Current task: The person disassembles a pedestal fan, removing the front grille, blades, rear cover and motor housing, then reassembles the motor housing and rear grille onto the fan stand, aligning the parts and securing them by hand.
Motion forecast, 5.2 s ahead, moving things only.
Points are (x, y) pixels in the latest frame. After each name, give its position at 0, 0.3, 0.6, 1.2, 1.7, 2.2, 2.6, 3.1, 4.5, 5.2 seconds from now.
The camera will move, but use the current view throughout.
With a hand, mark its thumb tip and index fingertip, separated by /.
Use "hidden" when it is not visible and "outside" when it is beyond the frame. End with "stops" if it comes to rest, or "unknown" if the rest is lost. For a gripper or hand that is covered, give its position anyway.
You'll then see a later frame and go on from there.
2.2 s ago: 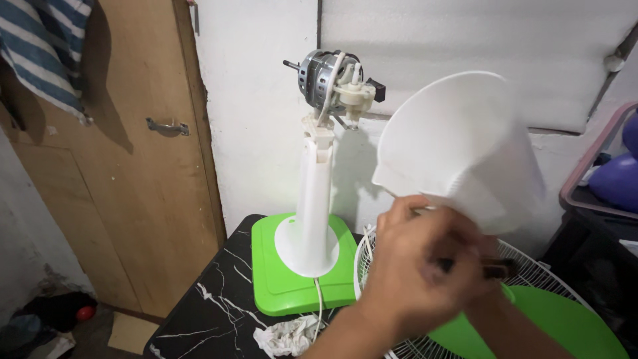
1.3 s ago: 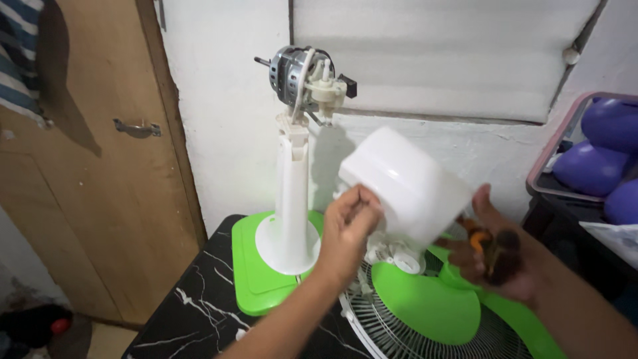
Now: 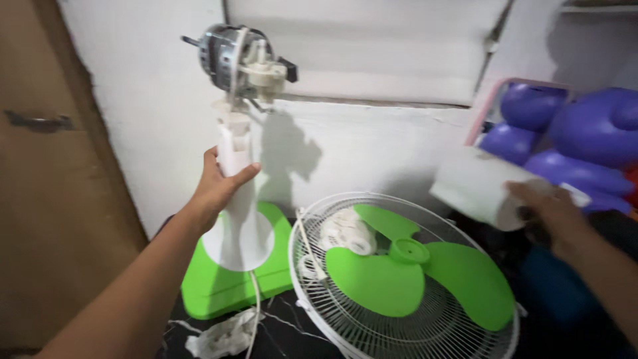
white cylindrical motor housing: (483, 187) (448, 209) (429, 209) (428, 203) stops
fan stand with motor and green base: (239, 189) (238, 192) (228, 205) (242, 192) (243, 199) (241, 201) (243, 202) (240, 185) stops
white vented front motor cover: (341, 231) (341, 231) (341, 231) (341, 231) (341, 231) (341, 231) (341, 231) (341, 231) (330, 230) (326, 229)
orange and black screwdriver: (533, 225) (495, 234) (466, 233) (471, 269) (457, 289) (428, 299) (481, 315) (447, 300) stops
left hand: (255, 168)/(221, 152) (259, 168)/(234, 156) (250, 171)/(213, 165) (263, 162)/(219, 160) (264, 165)/(219, 153) (264, 157)/(243, 143) (265, 156)/(219, 137) (327, 208)/(301, 188) (308, 223)/(303, 223) (307, 225)/(305, 224)
right hand: (512, 189)/(520, 197) (463, 203)/(483, 197) (441, 215)/(467, 200) (456, 247)/(470, 223) (444, 263)/(432, 253) (403, 271)/(391, 275) (458, 307)/(442, 311) (444, 266)/(433, 267) (357, 241)/(356, 233) (350, 242)/(346, 236)

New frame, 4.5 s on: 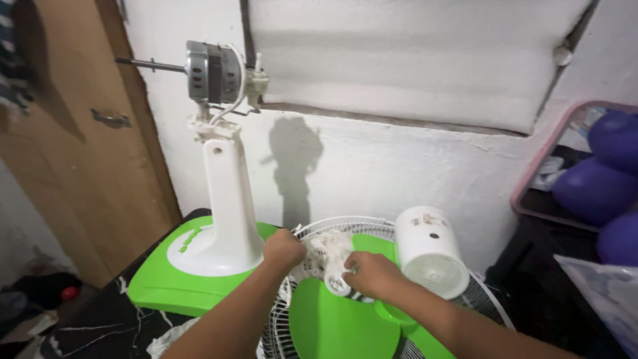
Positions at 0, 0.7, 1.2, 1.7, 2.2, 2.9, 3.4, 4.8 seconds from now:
white vented front motor cover: (319, 257) (317, 255) (307, 252) (301, 233) (296, 235) (312, 230) (285, 223) (270, 200)
crumpled white wipe: (336, 246) (336, 246) (327, 233) (328, 220) (315, 207) (325, 205) (340, 249) (349, 249)
white plastic ring nut: (339, 284) (337, 282) (340, 257) (335, 276) (331, 280) stops
left hand: (299, 245)/(297, 244) (299, 247)/(300, 245) (287, 236)/(288, 230) (278, 221)/(278, 202) (279, 229)/(279, 222) (295, 221)/(291, 211) (268, 225)/(280, 225) (253, 187)/(287, 191)
right hand: (344, 277)/(349, 267) (340, 276)/(339, 268) (346, 246)/(348, 244) (345, 264)/(342, 262) (333, 259)/(341, 244) (336, 220)/(343, 210) (361, 245)/(366, 241) (416, 276)/(482, 267)

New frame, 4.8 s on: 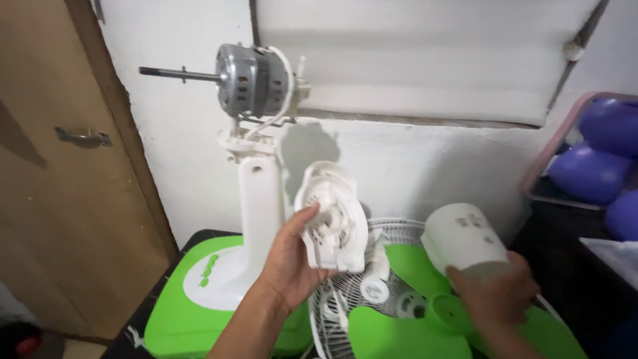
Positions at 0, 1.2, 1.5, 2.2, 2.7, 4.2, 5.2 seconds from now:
white cylindrical motor housing: (466, 242) (347, 99) (348, 102) (335, 103) (327, 93) (348, 91) (314, 91)
white vented front motor cover: (332, 217) (70, 163) (85, 120) (124, 66) (147, 68) (172, 76) (170, 72)
left hand: (313, 205)/(340, 205) (27, 154)/(84, 138) (57, 114)/(79, 105) (119, 60)/(106, 64) (148, 59)/(132, 63) (152, 60)/(149, 70) (153, 60)/(151, 69)
right hand: (453, 272)/(517, 255) (393, 101)/(371, 91) (393, 105)/(373, 95) (377, 97)/(356, 87) (370, 91)/(346, 79) (408, 107)/(393, 84) (358, 71)/(334, 68)

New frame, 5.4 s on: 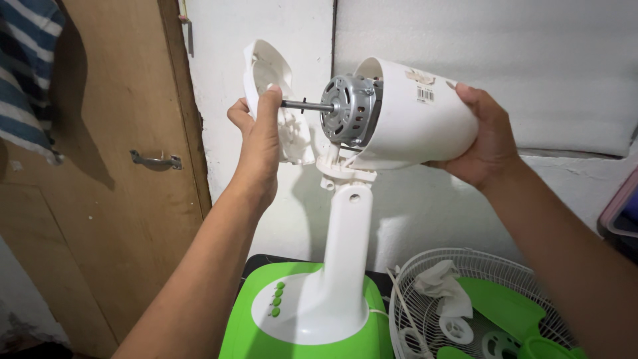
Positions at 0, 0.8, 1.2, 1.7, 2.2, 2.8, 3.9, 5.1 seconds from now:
white cylindrical motor housing: (414, 115) (399, 117) (385, 115) (384, 116) (385, 116) (385, 116) (390, 118) (393, 118)
white vented front motor cover: (277, 102) (277, 103) (280, 101) (283, 90) (262, 103) (282, 118) (317, 100) (332, 100)
left hand: (273, 90)/(253, 98) (274, 88)/(261, 98) (276, 89)/(258, 97) (278, 87)/(261, 90) (253, 93)/(244, 103) (291, 125)/(276, 121) (347, 128)/(294, 88) (345, 103)/(318, 75)
right hand: (463, 90)/(421, 85) (445, 93)/(403, 96) (427, 78)/(393, 93) (431, 86)/(383, 93) (435, 88)/(385, 96) (434, 89)/(381, 94) (435, 87)/(387, 99) (436, 89)/(389, 91)

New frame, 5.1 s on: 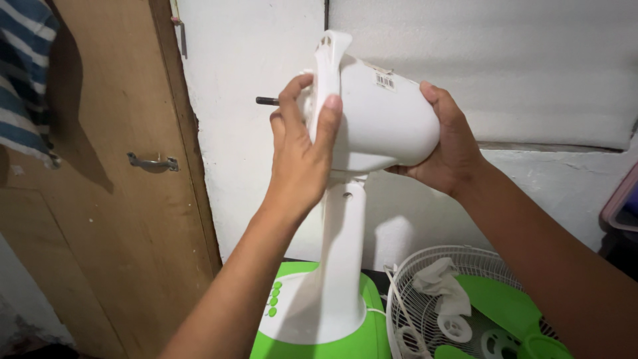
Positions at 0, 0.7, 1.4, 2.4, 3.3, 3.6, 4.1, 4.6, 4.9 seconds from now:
white cylindrical motor housing: (384, 115) (385, 120) (386, 117) (361, 109) (363, 116) stops
white vented front motor cover: (323, 98) (321, 109) (320, 107) (293, 111) (291, 121) (278, 113) (272, 115) (294, 119) (299, 115)
left hand: (332, 101)/(307, 72) (323, 113)/(306, 81) (271, 92)/(260, 92) (255, 100)/(270, 82) (308, 143)/(259, 105) (300, 137)/(255, 102) (305, 146)/(251, 105) (326, 148)/(268, 107) (336, 151)/(273, 104)
right hand: (425, 85)/(380, 88) (431, 88)/(384, 93) (429, 84)/(384, 91) (387, 59)/(359, 76) (395, 69)/(361, 87) (398, 64)/(366, 85) (397, 66)/(365, 89) (392, 69)/(354, 86) (390, 70)/(352, 84)

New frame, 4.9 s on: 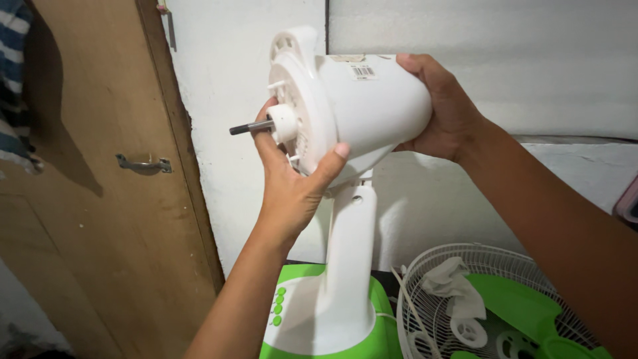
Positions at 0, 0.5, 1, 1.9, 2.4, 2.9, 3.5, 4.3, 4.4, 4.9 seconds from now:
white cylindrical motor housing: (373, 108) (371, 108) (367, 109) (376, 105) (378, 104) (377, 137) (353, 81) (385, 76) (373, 92) (382, 87)
white vented front motor cover: (300, 110) (288, 111) (266, 114) (305, 114) (305, 107) (309, 105) (311, 109) (318, 114) (318, 115) (310, 110)
left hand: (344, 150)/(271, 98) (326, 152)/(264, 100) (307, 156)/(243, 105) (352, 145)/(274, 100) (352, 138)/(277, 94) (360, 133)/(275, 96) (233, 124)/(244, 90) (273, 79)/(302, 71) (272, 80)/(305, 72) (265, 81)/(298, 71)
right hand: (402, 57)/(358, 74) (409, 56)/(361, 74) (409, 56)/(360, 73) (400, 58)/(356, 73) (400, 56)/(363, 77) (311, 72)/(325, 64) (306, 73)/(317, 51) (320, 124)/(344, 58) (323, 136)/(359, 69) (324, 123)/(355, 74)

